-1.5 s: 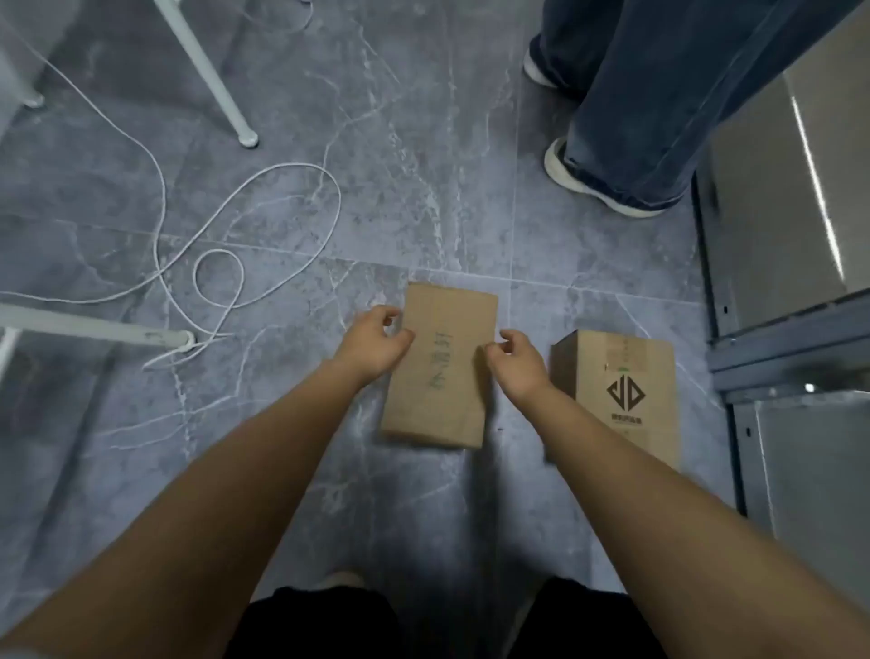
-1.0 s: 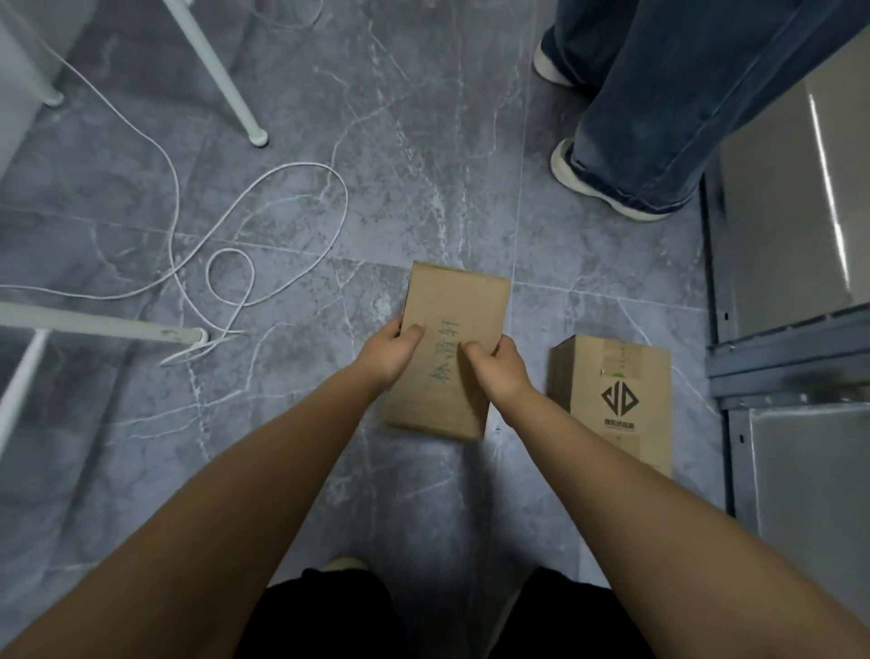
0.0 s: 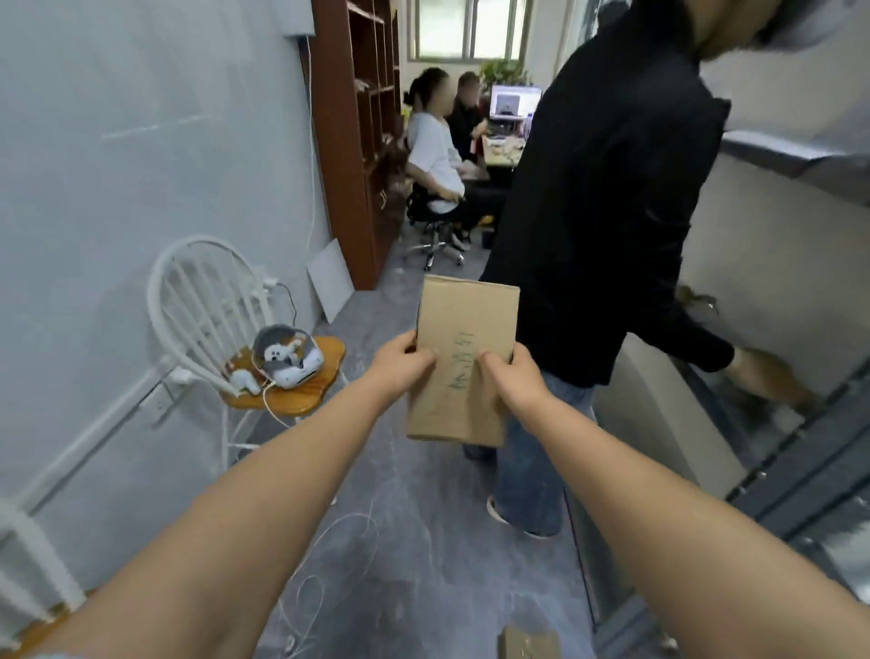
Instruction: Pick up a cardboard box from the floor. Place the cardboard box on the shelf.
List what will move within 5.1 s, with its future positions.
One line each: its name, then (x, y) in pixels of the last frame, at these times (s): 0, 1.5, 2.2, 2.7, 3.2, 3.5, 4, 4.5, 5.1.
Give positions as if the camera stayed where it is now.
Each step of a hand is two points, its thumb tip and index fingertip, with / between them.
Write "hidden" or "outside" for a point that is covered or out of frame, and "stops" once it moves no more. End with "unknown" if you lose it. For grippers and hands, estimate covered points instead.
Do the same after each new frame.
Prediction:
cardboard box with shipping label and pink 泰安 note: (464, 360) (545, 176) (558, 188) (610, 200) (721, 213) (856, 264) outside hidden hidden
left hand: (437, 348)/(438, 335) (474, 167)/(478, 199) (471, 140)/(515, 175) (552, 134)/(609, 155) (661, 143)/(715, 167) (780, 183)/(865, 223) outside unknown
right hand: (482, 350)/(492, 343) (615, 137)/(572, 162) (612, 186)/(589, 173) (662, 193)/(655, 207) (813, 198)/(777, 215) outside unknown

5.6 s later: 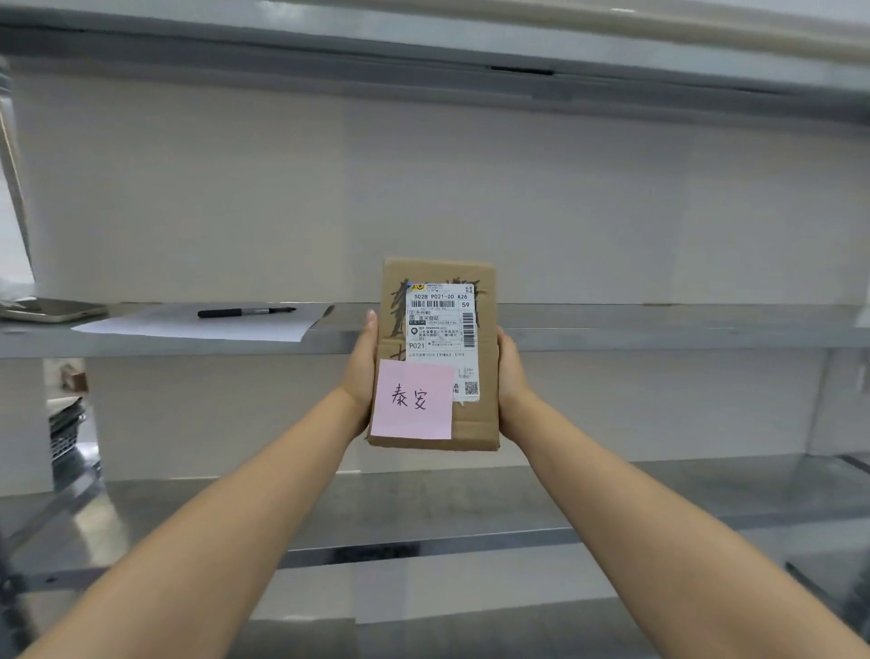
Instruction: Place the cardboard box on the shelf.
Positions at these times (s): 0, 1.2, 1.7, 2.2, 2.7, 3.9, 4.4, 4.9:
cardboard box with shipping label and pink 泰安 note: (436, 355) (624, 376) (729, 402) (864, 461) outside outside outside outside
left hand: (377, 314)/(433, 331) (560, 322)/(622, 355) (655, 337)/(727, 375) (769, 378)/(860, 428) outside outside outside outside
right hand: (483, 328)/(455, 343) (694, 359)/(650, 370) (826, 389)/(765, 400) outside outside outside outside outside

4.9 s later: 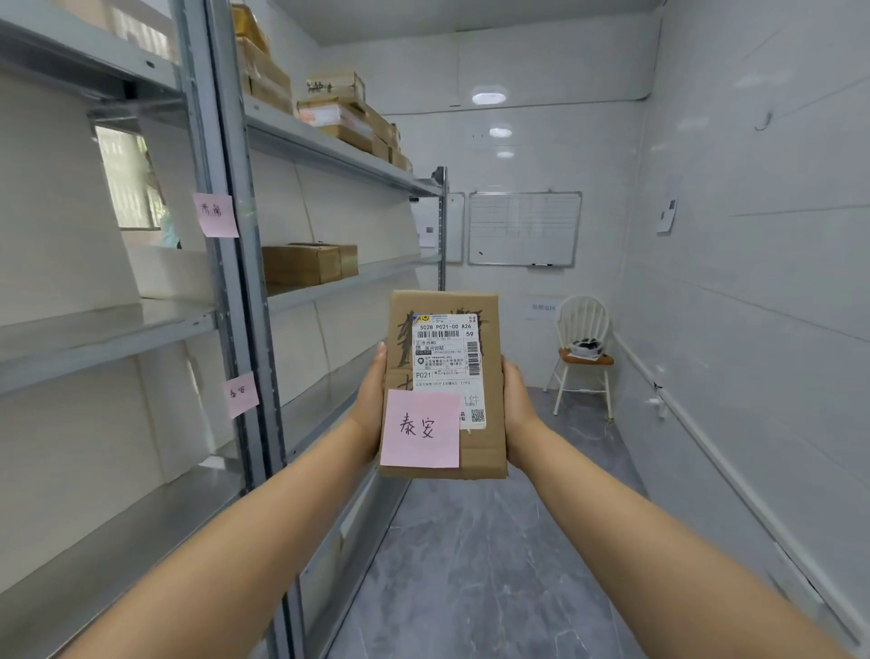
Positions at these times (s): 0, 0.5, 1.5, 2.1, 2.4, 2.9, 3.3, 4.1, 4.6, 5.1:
cardboard box with shipping label and pink 泰安 note: (444, 385) (390, 361) (250, 368) (258, 388) (232, 401) (192, 423) (195, 419) (170, 426) (165, 432) (164, 448)
left hand: (392, 348)/(436, 365) (338, 338)/(377, 347) (162, 380)/(212, 377) (150, 424)/(196, 415) (124, 439)/(175, 430) (95, 454)/(152, 452) (125, 431)/(121, 464) (97, 458)/(68, 509) (110, 475)/(101, 500) (45, 507)/(65, 508)
right hand: (488, 358)/(462, 374) (417, 339)/(403, 352) (245, 362)/(234, 380) (226, 393)/(225, 411) (210, 406)/(205, 422) (192, 426)/(184, 442) (183, 422)/(178, 440) (190, 427)/(195, 439) (183, 428)/(170, 460) (183, 440)/(175, 472)

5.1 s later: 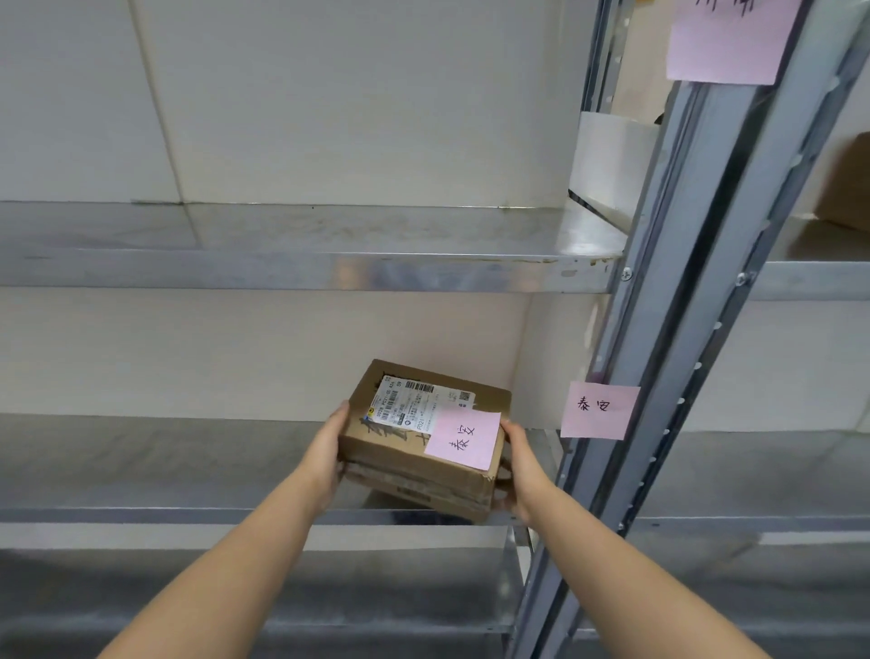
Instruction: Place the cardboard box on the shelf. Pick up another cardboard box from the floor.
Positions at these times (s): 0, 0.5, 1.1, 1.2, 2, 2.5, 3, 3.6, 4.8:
cardboard box with shipping label and pink 泰安 note: (426, 436) (442, 432) (449, 435) (451, 436) (445, 456) (445, 456) (445, 456) (445, 456) hidden
left hand: (350, 404)/(372, 412) (367, 408)/(391, 425) (385, 412)/(400, 423) (387, 413)/(404, 422) (335, 359)/(331, 366) (199, 377)/(202, 380) (25, 465)/outside outside outside
right hand: (499, 417)/(484, 440) (513, 416)/(481, 429) (523, 404)/(492, 424) (526, 406)/(495, 423) (490, 357)/(488, 362) (360, 350)/(358, 355) (176, 416)/(208, 385) outside outside

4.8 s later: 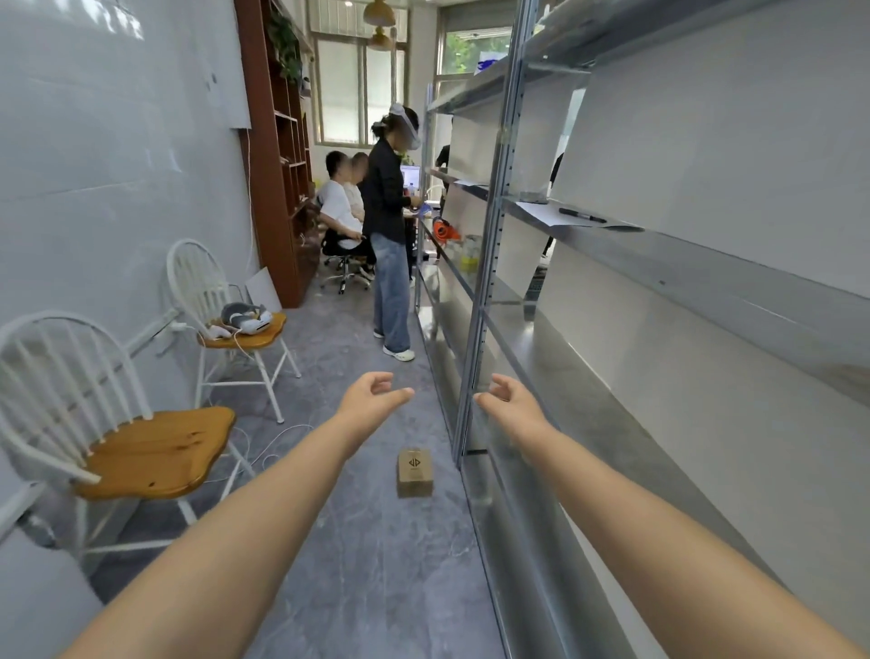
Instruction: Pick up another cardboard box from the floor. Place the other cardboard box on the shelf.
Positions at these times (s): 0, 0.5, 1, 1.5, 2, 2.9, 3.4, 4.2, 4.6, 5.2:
cardboard box with black diamond logo: (415, 472) (415, 472) (415, 472) (415, 472) (415, 472) (415, 472) (415, 472) (417, 472) (416, 475) (395, 405)
left hand: (412, 388)/(392, 376) (379, 325)/(367, 319) (372, 290)/(361, 288) (384, 287)/(375, 287) (372, 264)/(367, 265) (379, 309)/(373, 311) (381, 362)/(376, 363) (403, 458)/(398, 457) (408, 470)/(404, 471) (388, 401)/(384, 400)
right hand: (475, 394)/(493, 376) (425, 326)/(442, 316) (412, 294)/(425, 289) (418, 288)/(428, 284) (401, 267)/(412, 266) (403, 311)/(412, 311) (405, 363)/(413, 363) (425, 462)/(434, 458) (418, 472)/(425, 473) (401, 404)/(407, 399)

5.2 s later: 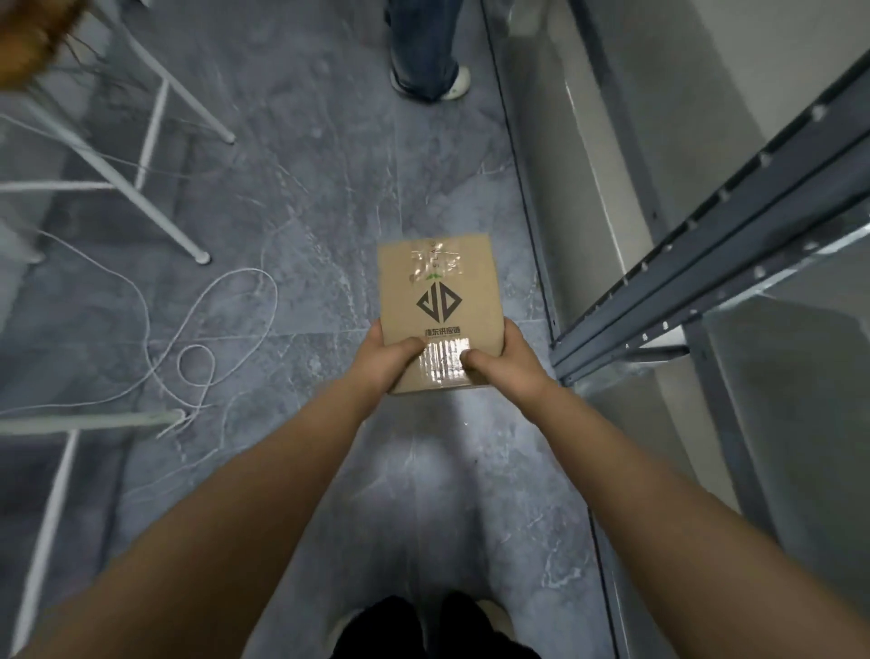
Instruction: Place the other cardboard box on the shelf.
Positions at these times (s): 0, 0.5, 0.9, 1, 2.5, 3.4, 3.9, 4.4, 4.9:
cardboard box with black diamond logo: (440, 312) outside hidden hidden hidden hidden hidden hidden hidden
left hand: (422, 342)/(409, 322) outside unknown
right hand: (467, 356)/(482, 322) outside unknown

